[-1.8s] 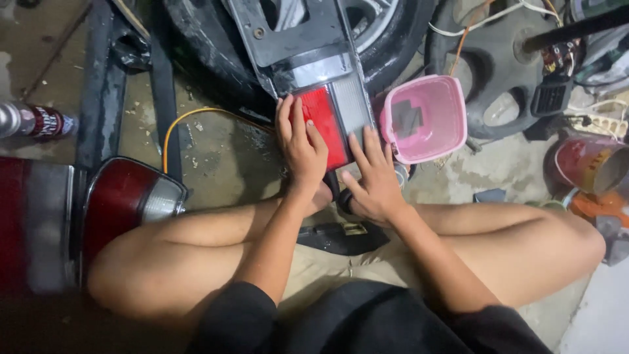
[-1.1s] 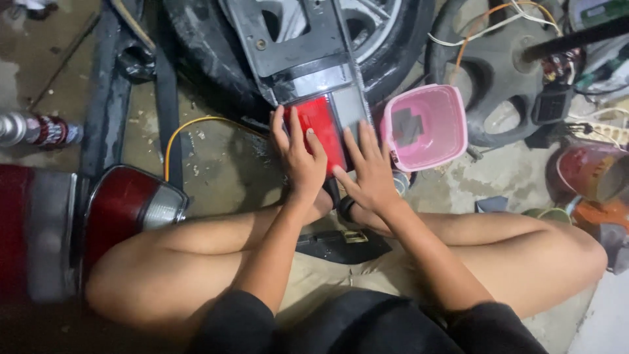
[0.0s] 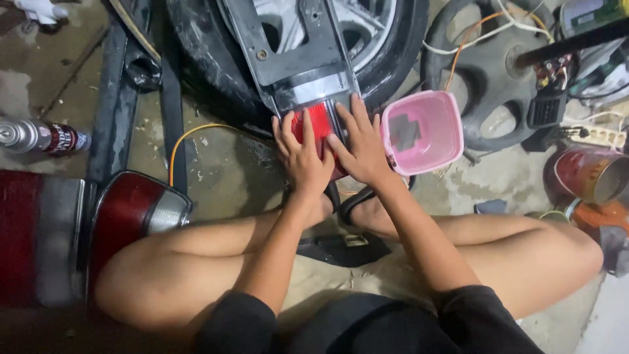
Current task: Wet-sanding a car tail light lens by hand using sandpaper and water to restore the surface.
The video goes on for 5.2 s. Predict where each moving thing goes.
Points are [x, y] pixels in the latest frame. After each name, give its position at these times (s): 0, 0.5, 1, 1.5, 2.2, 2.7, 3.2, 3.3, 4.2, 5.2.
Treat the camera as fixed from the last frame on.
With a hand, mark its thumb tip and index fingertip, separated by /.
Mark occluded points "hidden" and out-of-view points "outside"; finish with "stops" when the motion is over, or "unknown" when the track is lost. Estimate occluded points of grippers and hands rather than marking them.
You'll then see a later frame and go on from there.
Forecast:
right hand: [327, 146]/[335, 114] [328, 144]/[331, 113] [328, 150]/[336, 120] [332, 159]/[336, 128] [324, 143]/[330, 115] [326, 149]/[327, 123] [330, 160]/[335, 128] [327, 138]/[332, 108] [332, 151]/[333, 119] [338, 150]/[342, 118]

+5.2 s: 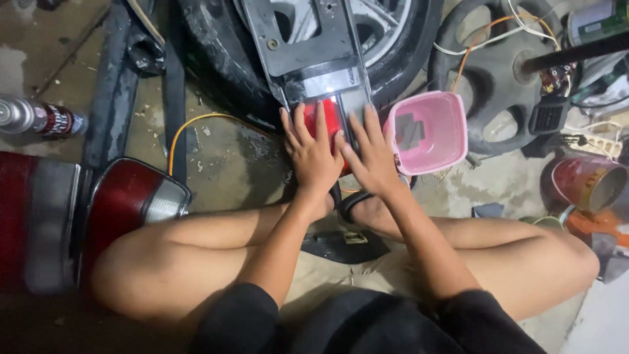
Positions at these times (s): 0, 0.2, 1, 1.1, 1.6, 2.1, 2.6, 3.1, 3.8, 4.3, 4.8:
right hand: [344, 150]/[351, 118] [345, 144]/[351, 111] [342, 148]/[347, 115] [339, 131]/[344, 97] [340, 134]/[344, 104] [340, 130]/[345, 100] [341, 148]/[346, 117] [341, 167]/[354, 128] [342, 180]/[358, 139] [341, 161]/[357, 121] [343, 154]/[356, 117]

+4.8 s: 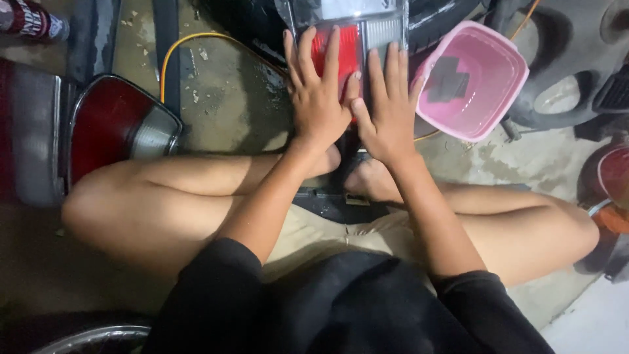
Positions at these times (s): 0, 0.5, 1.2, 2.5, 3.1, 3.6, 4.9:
small piece of grey sandpaper: hidden [426, 140] [428, 99] [388, 98] hidden hidden hidden
left hand: [353, 81]/[337, 36] [354, 76]/[337, 36] [350, 76]/[332, 35] [357, 75]/[334, 32] [355, 78]/[336, 33] [362, 76]/[350, 35] [349, 71]/[329, 30]
right hand: [351, 105]/[373, 59] [421, 132]/[420, 103] [433, 95]/[426, 88] [385, 125]/[374, 90] [378, 131]/[369, 100] [361, 133]/[383, 88] [360, 80]/[374, 36]

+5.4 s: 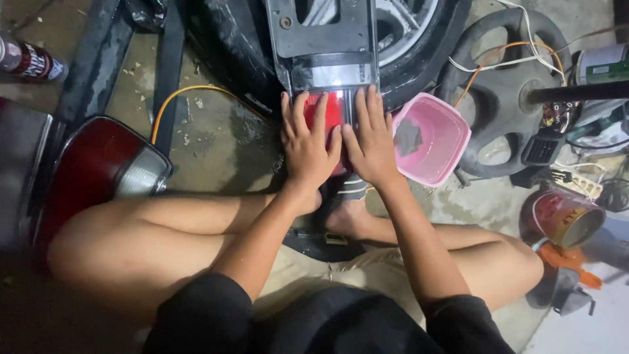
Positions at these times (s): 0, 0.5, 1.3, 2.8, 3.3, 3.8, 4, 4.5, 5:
right hand: [346, 133]/[360, 96] [344, 140]/[361, 105] [338, 187]/[351, 150] [334, 173]/[354, 134] [338, 187]/[352, 151] [340, 199]/[352, 161] [336, 137]/[354, 106] [342, 169]/[357, 132] [348, 164]/[361, 126]

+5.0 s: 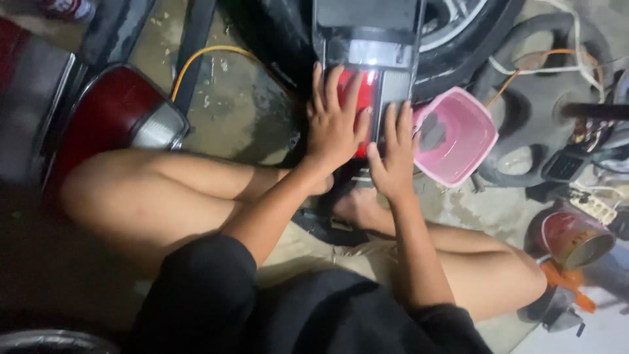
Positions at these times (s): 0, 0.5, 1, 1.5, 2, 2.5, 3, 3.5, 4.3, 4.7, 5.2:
left hand: [365, 109]/[357, 72] [367, 110]/[361, 72] [367, 110]/[360, 72] [371, 111]/[362, 74] [367, 113]/[363, 75] [370, 120]/[365, 83] [370, 120]/[364, 83] [370, 111]/[365, 75] stops
right hand: [368, 149]/[387, 111] [358, 155]/[380, 115] [358, 156]/[381, 118] [365, 184]/[389, 149] [359, 180]/[383, 141] [364, 176]/[384, 137] [360, 177]/[380, 138] [363, 172]/[383, 134] [375, 133]/[392, 97] [369, 171]/[382, 137] [374, 158]/[382, 124]

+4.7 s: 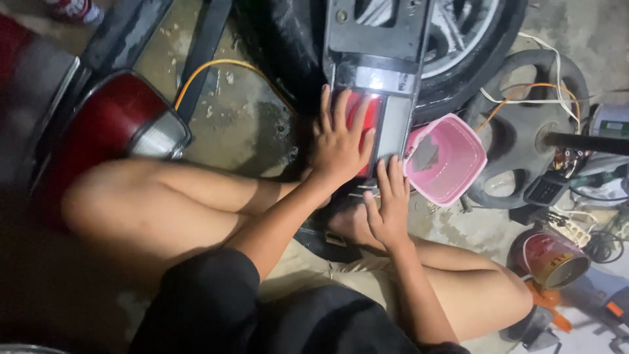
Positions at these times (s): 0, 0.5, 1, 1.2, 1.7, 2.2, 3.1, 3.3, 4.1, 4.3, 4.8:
right hand: [363, 191]/[377, 158] [369, 178]/[378, 146] [375, 157]/[385, 126] [365, 182]/[385, 149] [363, 179]/[382, 148] [365, 154]/[388, 126] [363, 180]/[386, 149] [368, 132]/[393, 102] [368, 148]/[389, 120] [360, 192]/[382, 160] [369, 169]/[385, 139]

